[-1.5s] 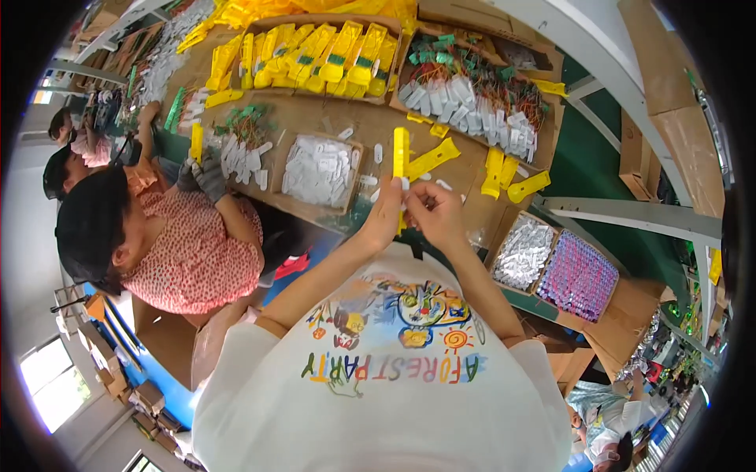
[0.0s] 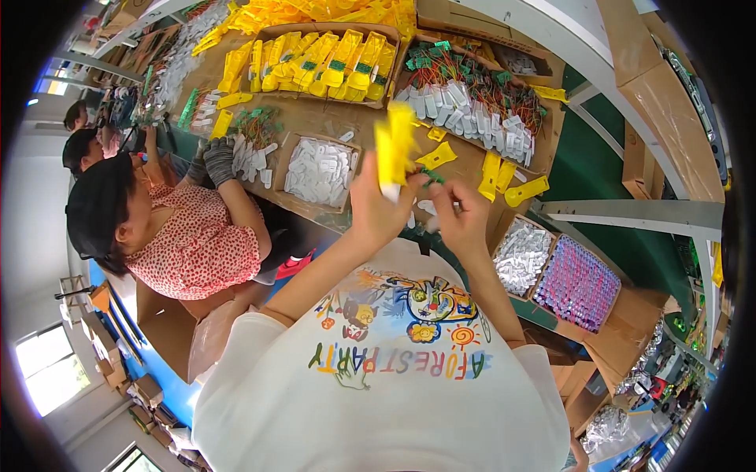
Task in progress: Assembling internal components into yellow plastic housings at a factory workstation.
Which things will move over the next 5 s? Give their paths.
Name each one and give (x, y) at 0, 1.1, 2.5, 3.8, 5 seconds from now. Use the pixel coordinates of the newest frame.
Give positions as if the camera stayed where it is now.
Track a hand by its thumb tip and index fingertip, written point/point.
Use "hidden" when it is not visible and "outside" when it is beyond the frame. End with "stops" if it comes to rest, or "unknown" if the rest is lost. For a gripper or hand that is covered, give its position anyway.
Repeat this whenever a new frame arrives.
yellow plastic housing: (395, 147) (404, 146) (361, 142) (388, 168) hidden
yellow plastic housing: (435, 158) (435, 158) (435, 158) hidden (367, 212)
white oval plastic cap: (390, 191) hidden (347, 150) (362, 187) hidden
green circuit board with wired white part: (433, 178) (396, 181) (365, 163) hidden hidden
left hand: (417, 177)/(403, 153) (379, 159)/(397, 141) (361, 156)/(361, 137) (376, 194)/(371, 167) (375, 201)/(379, 207)
right hand: (437, 190)/(437, 200) (405, 186)/(416, 193) (431, 205)/(417, 204) (413, 105)/(386, 146) (435, 196)/(439, 194)

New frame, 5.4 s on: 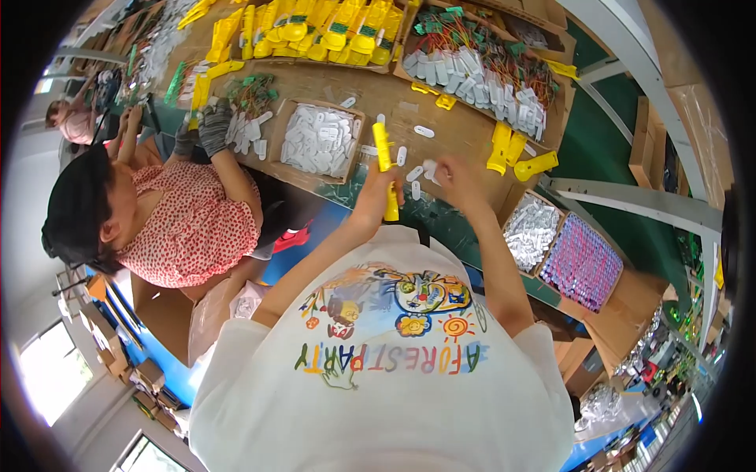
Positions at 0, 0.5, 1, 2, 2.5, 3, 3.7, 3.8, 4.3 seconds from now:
yellow plastic housing: (385, 169) (412, 153) (412, 142) (441, 85) (418, 128) (438, 120) (440, 116) (440, 115) (439, 123)
white oval plastic cap: (438, 164) (424, 175) (414, 171) (430, 136) (398, 137) (407, 143) (410, 135) (410, 133) (402, 140)
green circuit board with wired white part: hidden hidden hidden (483, 145) (458, 150) (418, 157) (417, 151) (416, 151) (414, 156)
left hand: (393, 171)/(397, 169) (408, 150)/(430, 164) (407, 145)/(423, 154) (471, 149)/(453, 110) (395, 125)/(421, 119) (404, 133)/(430, 120) (398, 131)/(414, 115) (404, 136)/(413, 111) (414, 151)/(422, 123)
right hand: (438, 172)/(438, 164) (421, 163)/(419, 172) (419, 143)/(420, 155) (495, 155)/(488, 148) (469, 159)/(470, 167) (427, 161)/(438, 169) (426, 153)/(433, 162) (426, 152)/(432, 161) (423, 164)/(419, 156)

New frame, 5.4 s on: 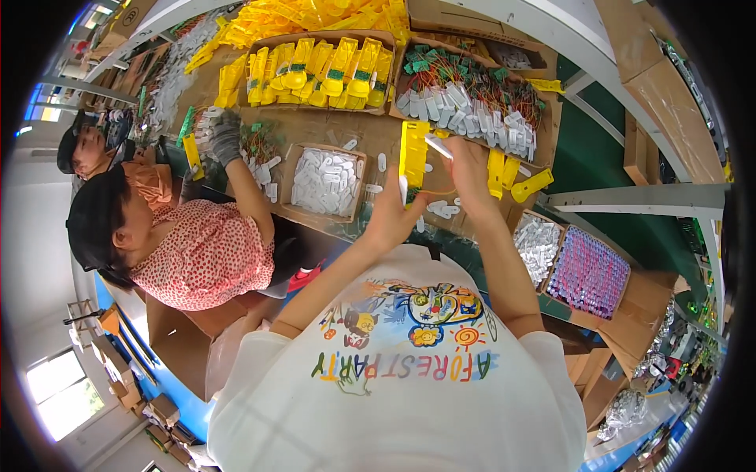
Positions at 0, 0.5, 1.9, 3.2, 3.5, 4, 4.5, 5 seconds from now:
yellow plastic housing: (413, 159) (416, 178) hidden hidden hidden hidden hidden hidden
yellow plastic housing: hidden hidden (365, 202) (394, 170) (404, 178) (387, 181) (356, 178) (384, 136)
white oval plastic cap: hidden hidden (419, 165) (418, 198) (419, 191) (387, 198) (356, 195) (394, 177)
green circuit board with wired white part: hidden hidden hidden hidden hidden hidden (450, 45) (435, 173)
left hand: (423, 195)/(411, 173) (415, 212)/(409, 193) (376, 202)/(379, 202) (407, 188)/(409, 175) (391, 173)/(419, 183) (375, 180)/(402, 187) (345, 175)/(370, 179) (427, 176)/(405, 151)
right hand: (448, 140)/(440, 151) (436, 119)/(425, 122) (414, 175)/(418, 179) (433, 195)/(429, 193) (417, 193)/(415, 203) (403, 154)/(406, 159) (454, 50)/(461, 50) (439, 177)/(447, 174)

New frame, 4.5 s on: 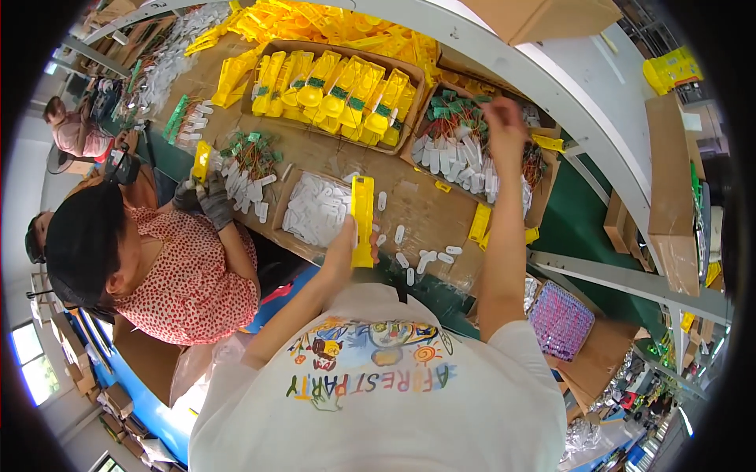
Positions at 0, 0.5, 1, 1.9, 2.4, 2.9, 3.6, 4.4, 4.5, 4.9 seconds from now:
yellow plastic housing: (363, 221) (413, 199) (404, 188) (400, 200) (407, 210) (406, 203) (406, 206) (419, 212) (426, 218) (439, 241)
white oval plastic cap: (353, 230) (400, 226) (382, 222) (372, 208) (378, 209) (373, 205) (371, 213) (388, 218) (391, 223) (401, 237)
green circuit board with wired white part: (482, 100) (452, 242) (416, 226) (385, 230) (388, 238) (388, 234) (392, 240) (400, 238) (403, 245) (410, 266)
left hand: (353, 217)/(376, 223) (446, 247)/(429, 217) (407, 227)/(394, 198) (373, 203)/(406, 200) (378, 219)/(391, 201) (378, 220)/(393, 195) (384, 232)/(397, 205) (395, 247)/(409, 213) (399, 254)/(411, 216) (410, 277)/(427, 239)
right hand: (485, 107)/(491, 108) (454, 245)/(460, 242) (410, 237)/(403, 221) (389, 239)/(397, 254) (391, 242)/(394, 259) (394, 240)/(395, 259) (393, 246)/(392, 238) (406, 242)/(400, 232) (405, 247)/(400, 234) (417, 267)/(416, 254)

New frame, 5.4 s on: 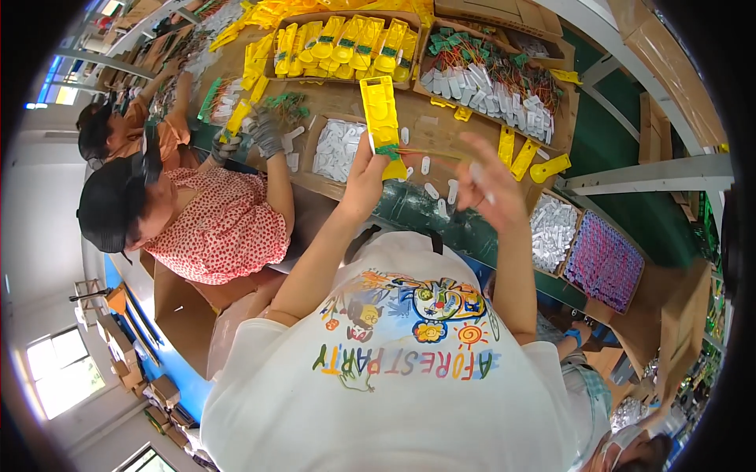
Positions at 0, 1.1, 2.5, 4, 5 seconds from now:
yellow plastic housing: (383, 126) (410, 134) hidden hidden hidden
white oval plastic cap: (371, 144) (392, 154) hidden hidden hidden
cardboard tray of assembled yellow housings: (345, 48) (345, 48) (342, 96) (586, 254) (586, 254)
cardboard tray of wired circuit boards: (490, 85) (490, 85) (490, 85) (531, 128) (478, 92)
left hand: (387, 157)/(391, 135) (404, 160)/(403, 145) (236, 141)/(254, 121) (457, 110)/(451, 108) (289, 90)/(285, 94)
right hand: (476, 189)/(448, 152) (418, 81)/(407, 121) (429, 162)/(424, 157) (611, 169)/(618, 166) (369, 65)/(353, 54)

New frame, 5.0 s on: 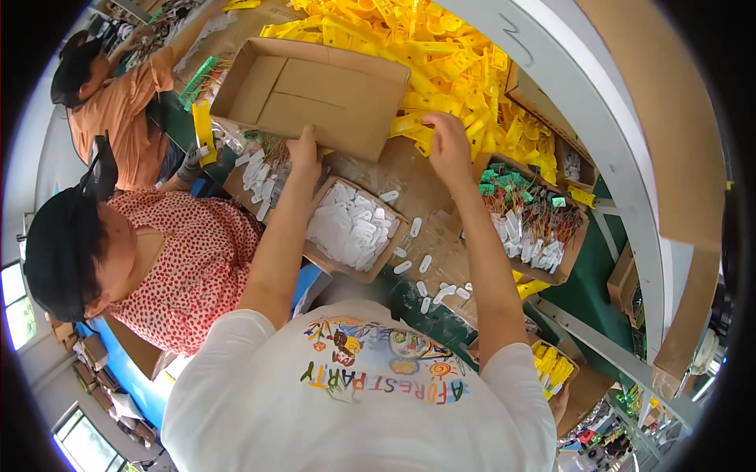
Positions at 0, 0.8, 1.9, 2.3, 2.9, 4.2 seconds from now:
yellow plastic housing: hidden (359, 225) (375, 248) (367, 244) (400, 243) (378, 237)
white oval plastic cap: (416, 227) (413, 219) (359, 245) (372, 246) (401, 249) (355, 227)
left hand: (320, 120)/(310, 117) (377, 233)/(364, 226) (369, 245)/(390, 254) (365, 246)/(382, 250) (407, 298)/(399, 269) (397, 286)/(396, 247)
right hand: (431, 141)/(420, 120) (410, 229)/(419, 225) (444, 223)/(441, 226) (487, 193)/(496, 188) (424, 293)/(422, 288) (408, 295)/(400, 301)

